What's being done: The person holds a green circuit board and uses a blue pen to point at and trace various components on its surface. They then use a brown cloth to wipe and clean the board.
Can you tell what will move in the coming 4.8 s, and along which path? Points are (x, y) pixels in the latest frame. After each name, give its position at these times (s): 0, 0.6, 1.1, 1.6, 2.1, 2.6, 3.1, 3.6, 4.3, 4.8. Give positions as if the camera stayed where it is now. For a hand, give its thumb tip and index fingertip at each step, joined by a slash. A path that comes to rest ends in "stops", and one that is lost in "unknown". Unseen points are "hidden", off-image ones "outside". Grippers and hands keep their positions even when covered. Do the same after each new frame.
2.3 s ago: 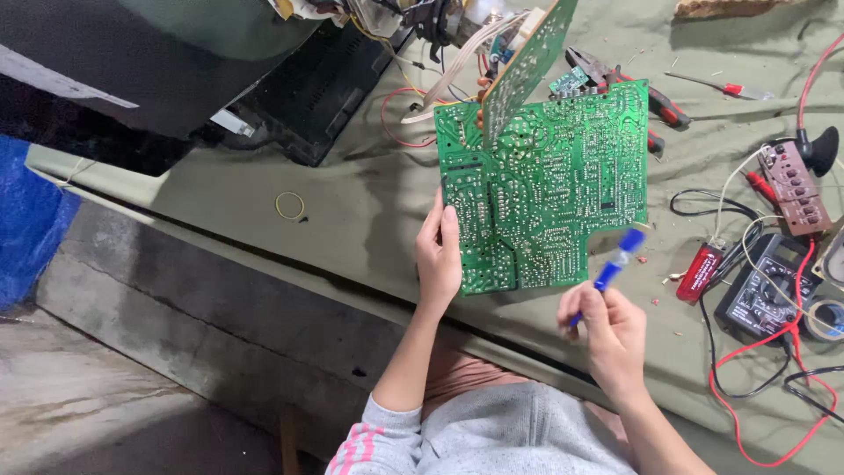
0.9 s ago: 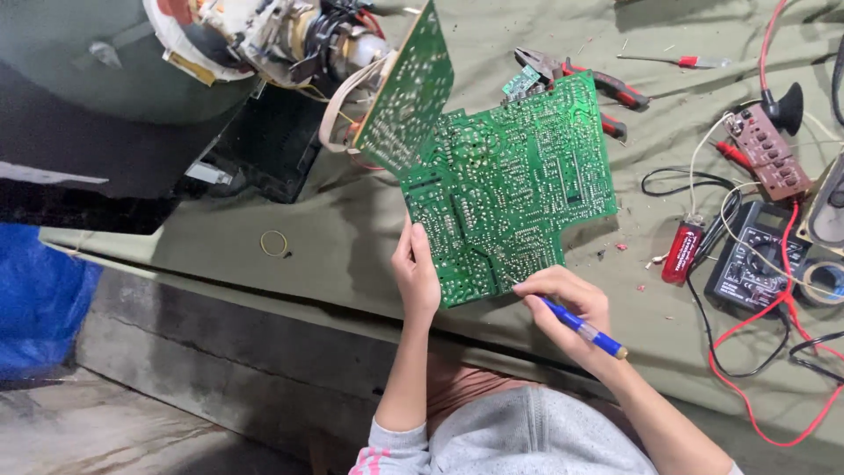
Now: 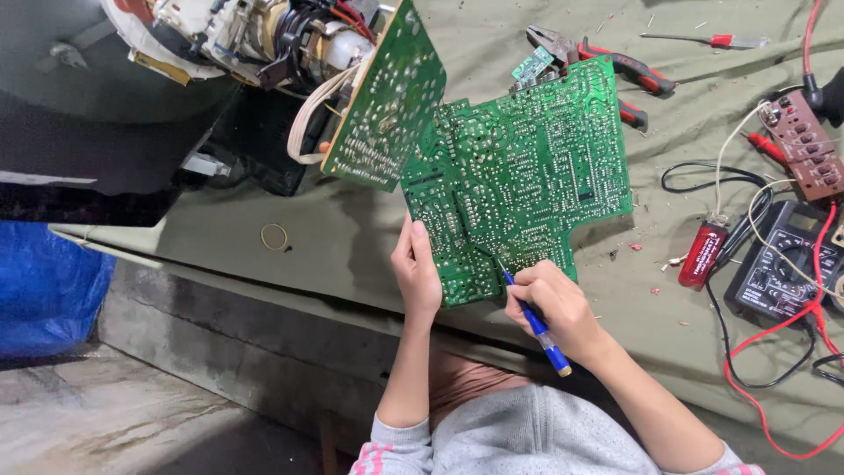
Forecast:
blue pen: (535, 321) (547, 341) (574, 324) (587, 325) (590, 330) (573, 323) (566, 321) (556, 322) stops
right hand: (512, 289)/(516, 296) (504, 318)/(515, 320) (532, 299)/(539, 303) (540, 296)/(550, 302) (547, 293)/(556, 304) (534, 295)/(541, 301) (531, 291)/(538, 294) stops

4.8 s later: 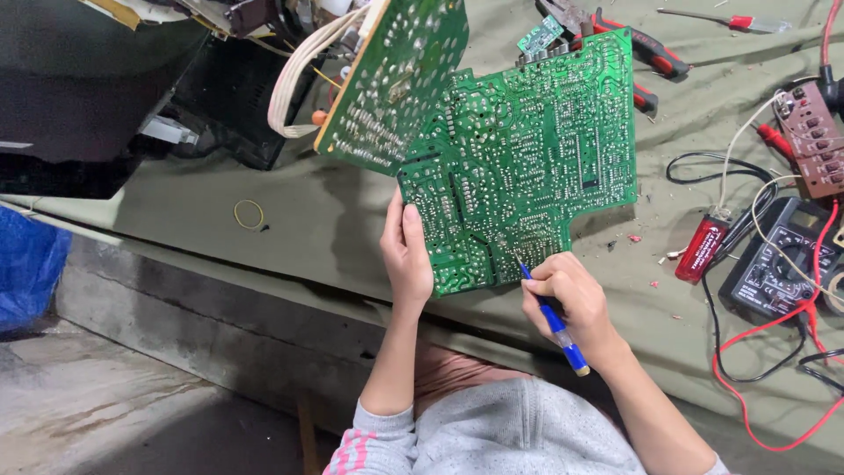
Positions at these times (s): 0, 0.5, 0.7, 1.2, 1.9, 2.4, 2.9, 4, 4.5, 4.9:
blue pen: (555, 321) (553, 316) (559, 313) (560, 309) (560, 308) (546, 306) (550, 300) stops
right hand: (526, 281)/(533, 290) (521, 278)/(530, 287) (522, 275)/(534, 284) (526, 268)/(537, 280) (524, 271)/(538, 280) (512, 265)/(526, 274) stops

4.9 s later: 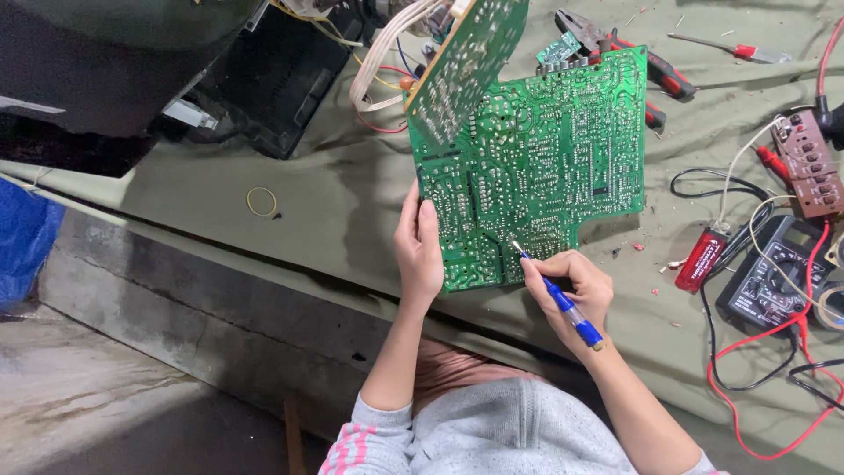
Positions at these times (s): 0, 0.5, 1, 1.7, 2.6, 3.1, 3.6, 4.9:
blue pen: (561, 298) (561, 301) (559, 305) (557, 305) (544, 313) (538, 315) (532, 316) (531, 314)
right hand: (524, 262)/(537, 270) (523, 264)/(536, 272) (522, 267)/(535, 274) (520, 268)/(535, 274) (521, 267)/(530, 277) (518, 271)/(524, 280) (511, 278)/(517, 282) (511, 279)/(517, 280)

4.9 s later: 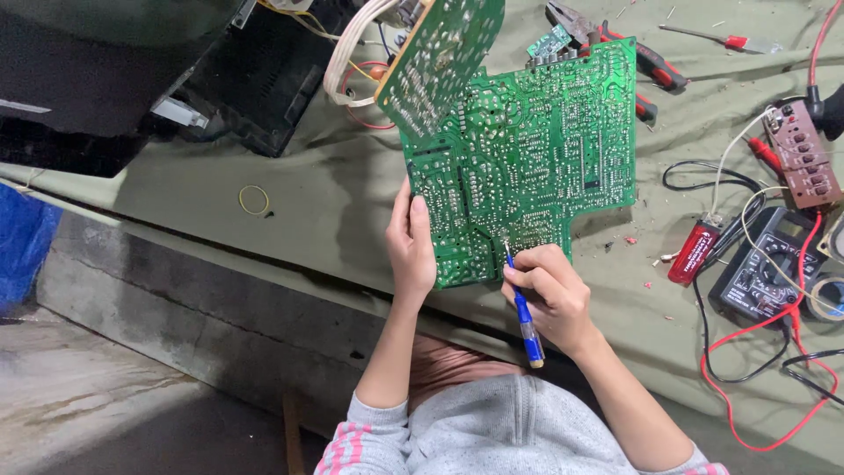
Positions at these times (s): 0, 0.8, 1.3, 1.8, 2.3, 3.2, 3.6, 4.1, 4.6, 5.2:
blue pen: (522, 307) (522, 307) (519, 308) (517, 313) (518, 311) (527, 305) (542, 301) (564, 304) (577, 310) (545, 321)
left hand: (415, 200)/(411, 170) (417, 200)/(410, 170) (417, 200)/(410, 172) (416, 201)/(410, 171) (416, 200)/(410, 170) (416, 203)/(410, 173) (417, 203)/(410, 173) (414, 203)/(408, 173) (411, 203)/(408, 177) (391, 206)/(404, 176)
right hand: (502, 273)/(508, 274) (501, 271)/(507, 275) (502, 275)/(505, 274) (501, 278)/(502, 276) (504, 278)/(502, 273) (511, 265)/(510, 268) (509, 269)/(510, 271) (517, 266)/(527, 271) (532, 286)/(527, 290) (516, 295)/(489, 301)

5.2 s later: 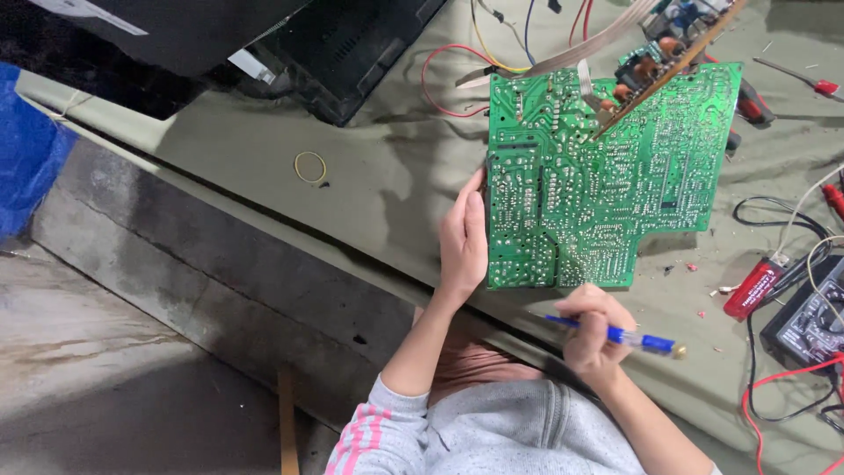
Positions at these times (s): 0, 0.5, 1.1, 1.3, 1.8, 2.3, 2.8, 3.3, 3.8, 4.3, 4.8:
blue pen: (617, 335) (560, 302) (556, 330) (558, 334) (562, 333) (564, 331) stops
left hand: (472, 194)/(484, 167) (477, 193)/(483, 168) (475, 193)/(482, 166) (481, 197)/(484, 171) (498, 199)/(485, 171) stops
right hand: (589, 304)/(554, 306) (533, 276)/(539, 273) (526, 301)/(532, 302) (526, 309)/(531, 310) (531, 306)/(537, 313) (535, 304)/(542, 313) stops

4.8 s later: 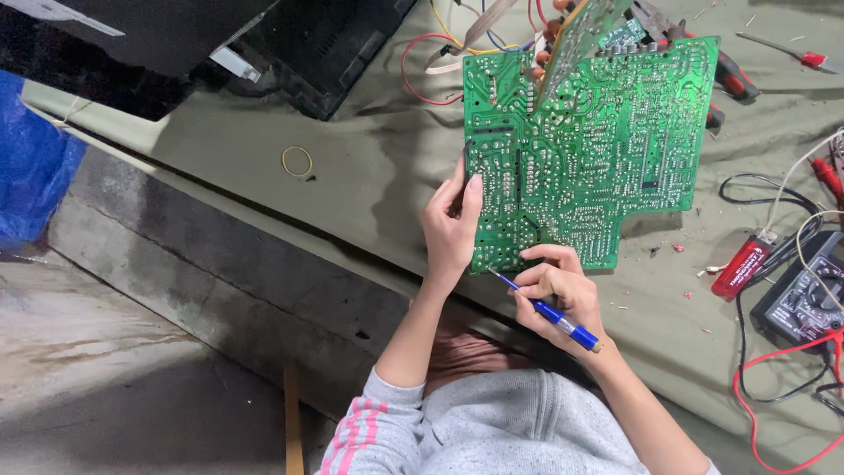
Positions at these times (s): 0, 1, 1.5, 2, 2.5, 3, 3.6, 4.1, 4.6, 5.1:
blue pen: (547, 311) (547, 312) (549, 312) (548, 313) (546, 314) (544, 314) (545, 314) (546, 317) (548, 321) (569, 329)
right hand: (515, 289)/(523, 294) (515, 289)/(524, 295) (517, 290)/(524, 295) (516, 290)/(524, 295) (515, 292)/(523, 297) (515, 293)/(523, 298) (514, 293)/(520, 298) (513, 297)/(521, 300) (517, 293)/(525, 296) (538, 291)/(555, 308)

